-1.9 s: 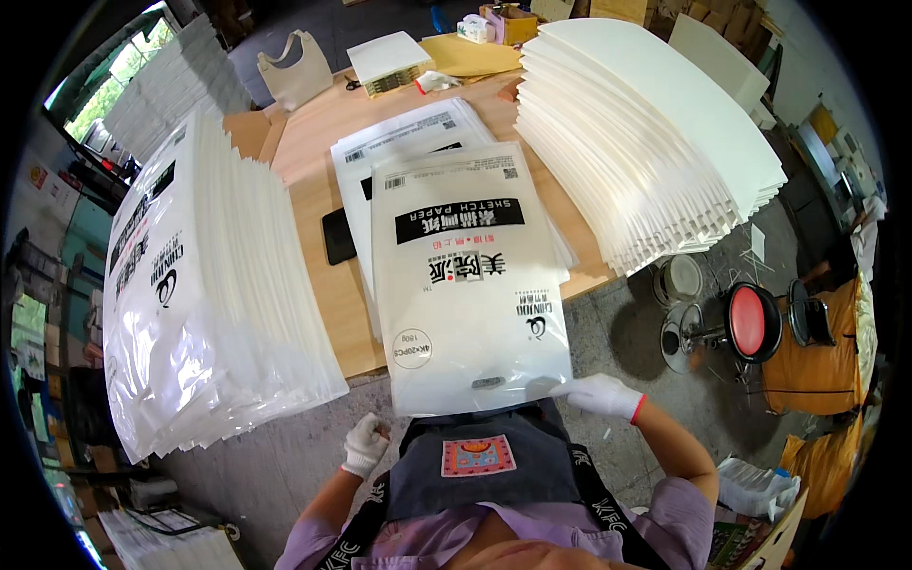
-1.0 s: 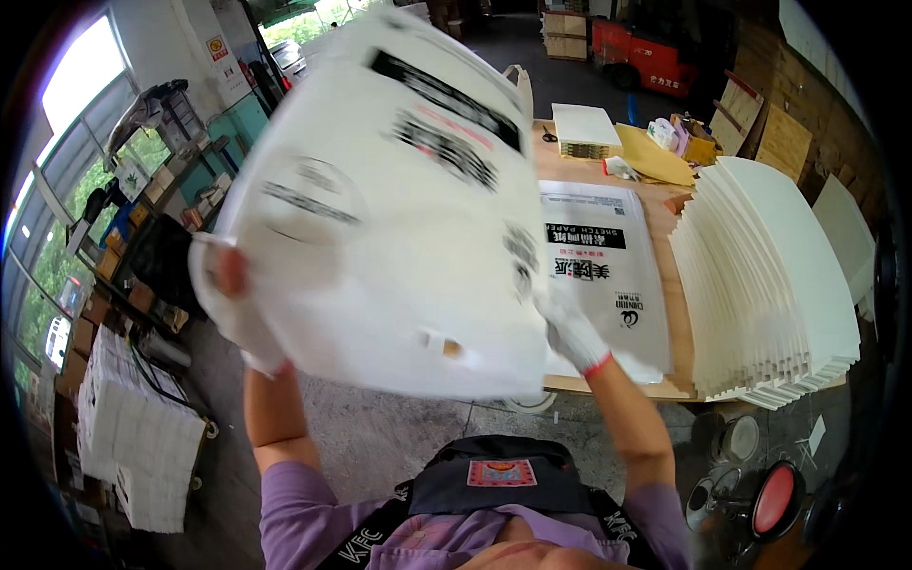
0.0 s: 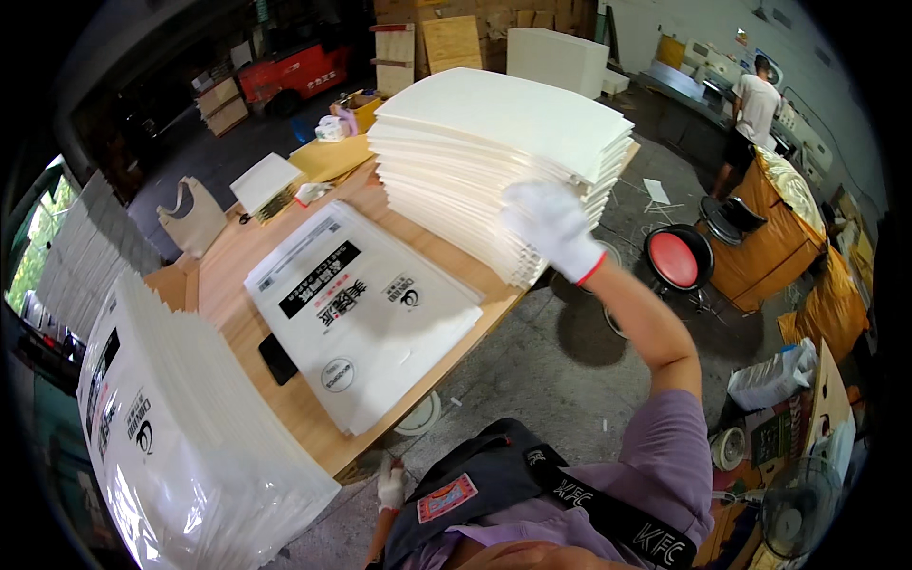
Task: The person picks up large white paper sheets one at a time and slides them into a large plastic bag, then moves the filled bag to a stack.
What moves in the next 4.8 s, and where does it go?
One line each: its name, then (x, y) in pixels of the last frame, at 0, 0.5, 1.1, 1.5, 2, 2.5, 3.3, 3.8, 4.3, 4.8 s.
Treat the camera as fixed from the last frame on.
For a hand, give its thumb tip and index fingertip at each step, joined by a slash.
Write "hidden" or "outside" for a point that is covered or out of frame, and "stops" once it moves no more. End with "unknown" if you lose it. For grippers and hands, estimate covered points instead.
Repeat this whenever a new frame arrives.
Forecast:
printed plastic bag: (356, 305) (356, 305) (356, 305) (356, 305) (356, 305) (348, 313) (354, 312) (366, 347) (381, 359) (380, 354)
white paper sheets: (502, 114) (515, 110) (495, 227) (428, 299) (449, 320) (472, 319) (434, 336) (396, 367) (384, 364) hidden
left hand: (397, 467)/(401, 461) (441, 322)/(446, 315) (390, 243)/(401, 244) (379, 349)/(383, 339) (470, 364)/(448, 342) (395, 344)/(399, 343) (472, 333)/(477, 322) (451, 395)/(452, 386) (346, 486)/(354, 492) (385, 506)/(375, 505)
right hand: (508, 219)/(510, 198) (581, 159)/(578, 151) (573, 229)/(566, 179) (494, 286)/(484, 274) (461, 320)/(472, 315) (520, 350)/(525, 343) (458, 336)/(457, 329) (481, 354)/(470, 332) (521, 407)/(499, 398) (518, 405)/(501, 401)

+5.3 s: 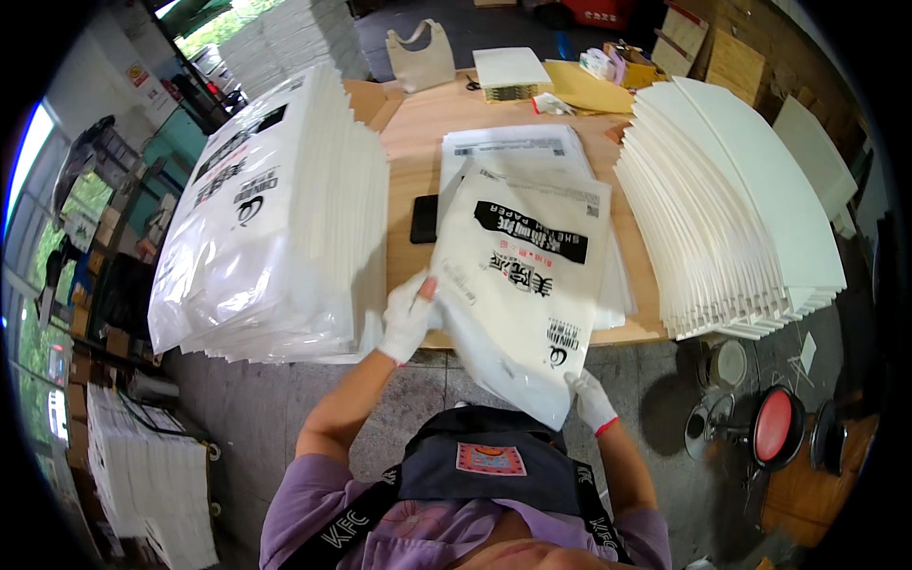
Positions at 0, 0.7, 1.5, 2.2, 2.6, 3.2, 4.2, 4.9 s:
printed plastic bag: (520, 282) (204, 195) (237, 179) stops
printed plastic bag: (513, 147) (513, 147) (513, 147) (542, 235) (515, 213) (515, 213) (515, 213) (510, 231)
white paper sheets: (762, 171) (762, 171) (762, 171) (771, 185) (764, 179) (644, 274) (607, 311) (614, 348)
left hand: (433, 285)/(436, 290) (131, 291)/(133, 285) (463, 362)/(460, 358) (525, 327)/(524, 297) (676, 297)/(680, 296) (557, 245)/(568, 247) (558, 321)/(568, 304) (503, 306)/(498, 303)
right hand: (568, 375)/(560, 366) (286, 181)/(299, 201) (645, 304)/(636, 312) (779, 288)/(792, 277) (791, 275)/(792, 269) (767, 320)/(781, 287) (612, 326)/(621, 336) (623, 396)/(630, 392)

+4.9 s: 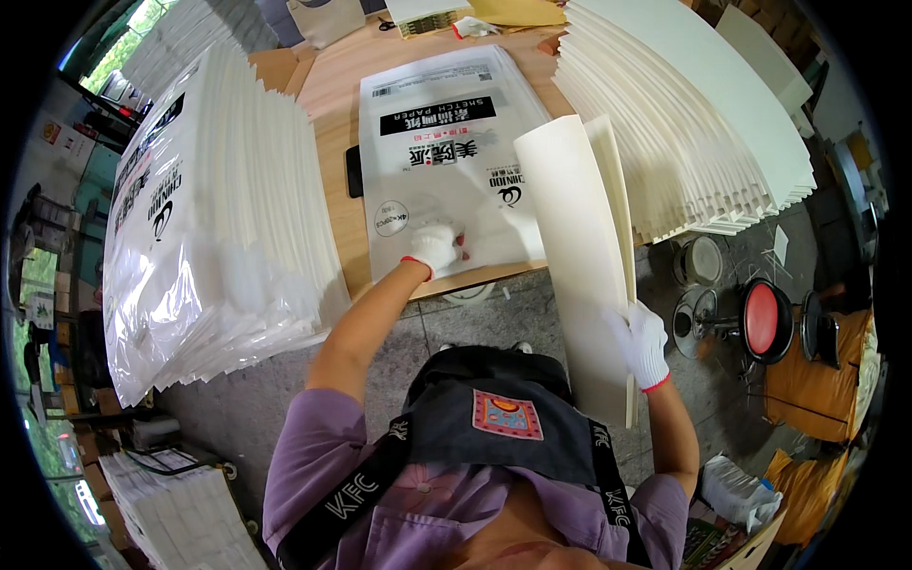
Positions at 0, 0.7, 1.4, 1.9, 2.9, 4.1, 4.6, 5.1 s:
printed plastic bag: (447, 161) (466, 162) (429, 163) (413, 191) (474, 225) (94, 193) (140, 190) (140, 190)
white paper sheets: (587, 264) (558, 259) (544, 245) (468, 225) (477, 230) hidden hidden hidden
left hand: (460, 242)/(454, 240) (464, 128)/(467, 113) (526, 169)/(544, 144) (532, 242)/(536, 231) (398, 339)/(390, 337) (31, 353)/(35, 331) (224, 384)/(224, 379) (488, 298)/(490, 293)
right hand: (609, 314)/(614, 308) (594, 328)/(608, 329) (580, 290)/(595, 284) (523, 271)/(525, 240) (579, 333)/(577, 323) (227, 142)/(241, 162) (356, 199)/(362, 216) (766, 204)/(779, 195)

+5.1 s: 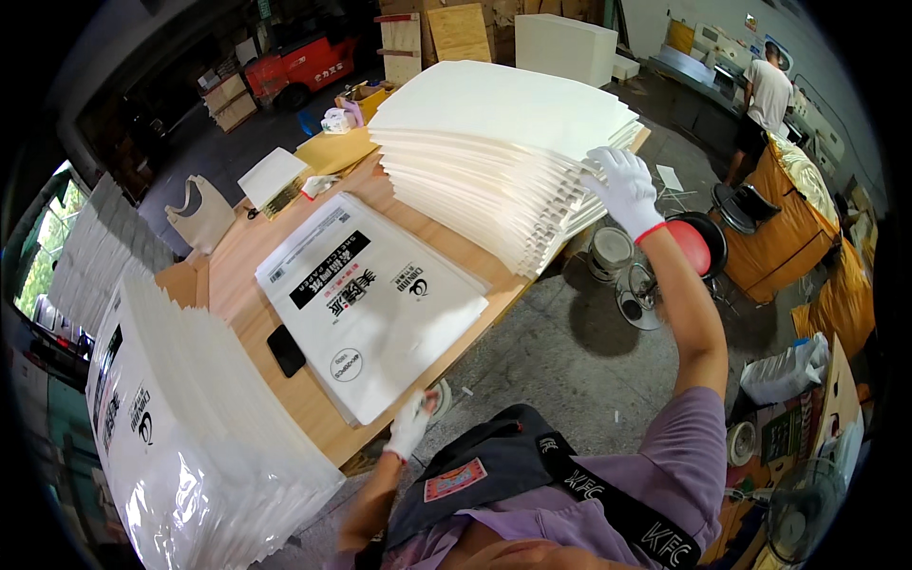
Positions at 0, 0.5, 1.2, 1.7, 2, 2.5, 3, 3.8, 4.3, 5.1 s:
printed plastic bag: (365, 299) (365, 299) (365, 299) (365, 299) (350, 304) (352, 297) (352, 300) (389, 359) (406, 338) (215, 397)
white paper sheets: (499, 107) (492, 113) (432, 329) (455, 309) (478, 296) (477, 339) (433, 313) (398, 362) hidden hidden
left hand: (433, 402)/(433, 398) (446, 179)/(460, 182) (386, 365)/(389, 368) (452, 358)/(443, 334) (414, 343)/(412, 344) (344, 275)/(348, 257) (466, 310)/(469, 295) (380, 485)/(382, 494) (380, 470)/(377, 470) (149, 534)/(132, 511)
right hand: (589, 176)/(595, 158) (547, 181)/(550, 180) (479, 298)/(468, 287) (458, 312)/(478, 309) (503, 323)/(513, 316) (514, 361)/(523, 354) (437, 345)/(435, 323) (535, 404)/(508, 403) (529, 372)/(518, 360) (350, 381)/(348, 386)

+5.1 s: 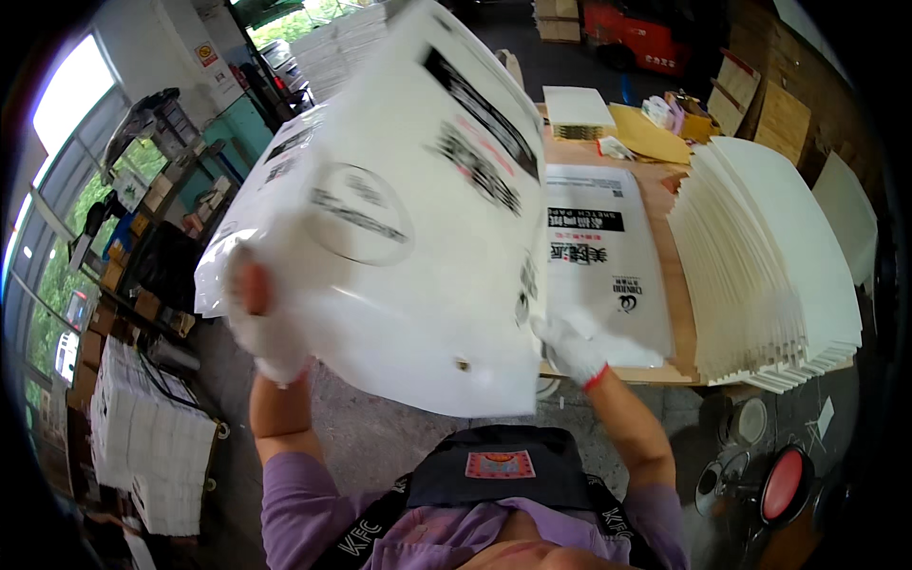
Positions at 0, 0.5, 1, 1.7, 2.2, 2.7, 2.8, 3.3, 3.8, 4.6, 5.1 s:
printed plastic bag: (428, 228) (300, 187) (332, 160) stops
printed plastic bag: (596, 264) (596, 264) (596, 264) (596, 264) (596, 264) (596, 264) (596, 264) (570, 261) (578, 263) (625, 235) (571, 301)
white paper sheets: (791, 228) (791, 228) (791, 228) (800, 229) (674, 317) (623, 344) (631, 350) (649, 347) (626, 381) (594, 367) (564, 349)
left hand: (241, 266)/(244, 236) (196, 279)/(200, 273) (448, 411)/(451, 413) (720, 292)/(725, 304) (623, 275)/(629, 278) (610, 401)/(606, 344) (617, 419)/(621, 358) (573, 335)/(578, 332) (594, 230)/(604, 224) (608, 353)/(616, 346) (581, 389)/(588, 385)
right hand: (529, 317)/(519, 318) (368, 179)/(380, 214) (682, 318)/(684, 315) (811, 315)/(816, 319) (778, 363)/(789, 332) (633, 351)/(644, 351) (633, 352)/(644, 360) (658, 377)/(666, 382) (639, 418)/(649, 422) (615, 318)/(629, 298) (632, 383)/(644, 358)

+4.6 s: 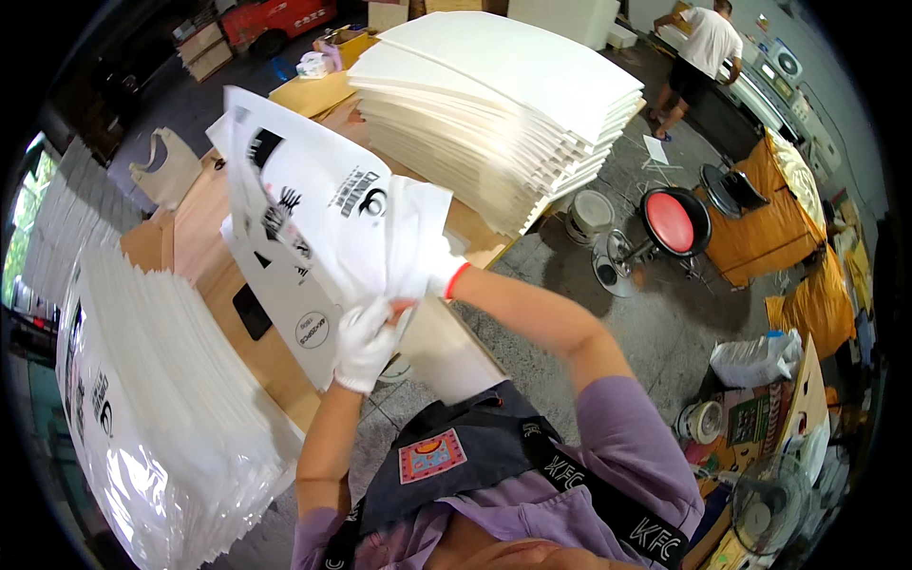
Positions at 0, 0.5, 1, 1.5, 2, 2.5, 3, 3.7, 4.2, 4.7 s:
printed plastic bag: (328, 207) (342, 296) (367, 332) (366, 298) (322, 314) (68, 428) (82, 405) stops
white paper sheets: (420, 313) (375, 328) (367, 335) hidden hidden hidden hidden hidden hidden hidden
white paper sheets: (513, 64) (513, 64) (513, 64) (513, 64) (513, 64) (513, 64) (513, 64) (520, 57) (538, 114) (416, 242)
left hand: (403, 313)/(402, 303) (420, 350)/(421, 343) (358, 462)/(355, 461) (342, 450)/(342, 447) (256, 361)/(251, 340) unknown
right hand: (386, 274)/(384, 246) (456, 301)/(445, 276) (508, 390)/(482, 388) (494, 334)/(488, 324) (426, 344)/(408, 342) (116, 367)/(136, 375) (284, 309)/(295, 303) (557, 122)/(565, 117) (506, 229)/(507, 207) (504, 220)/(488, 202)

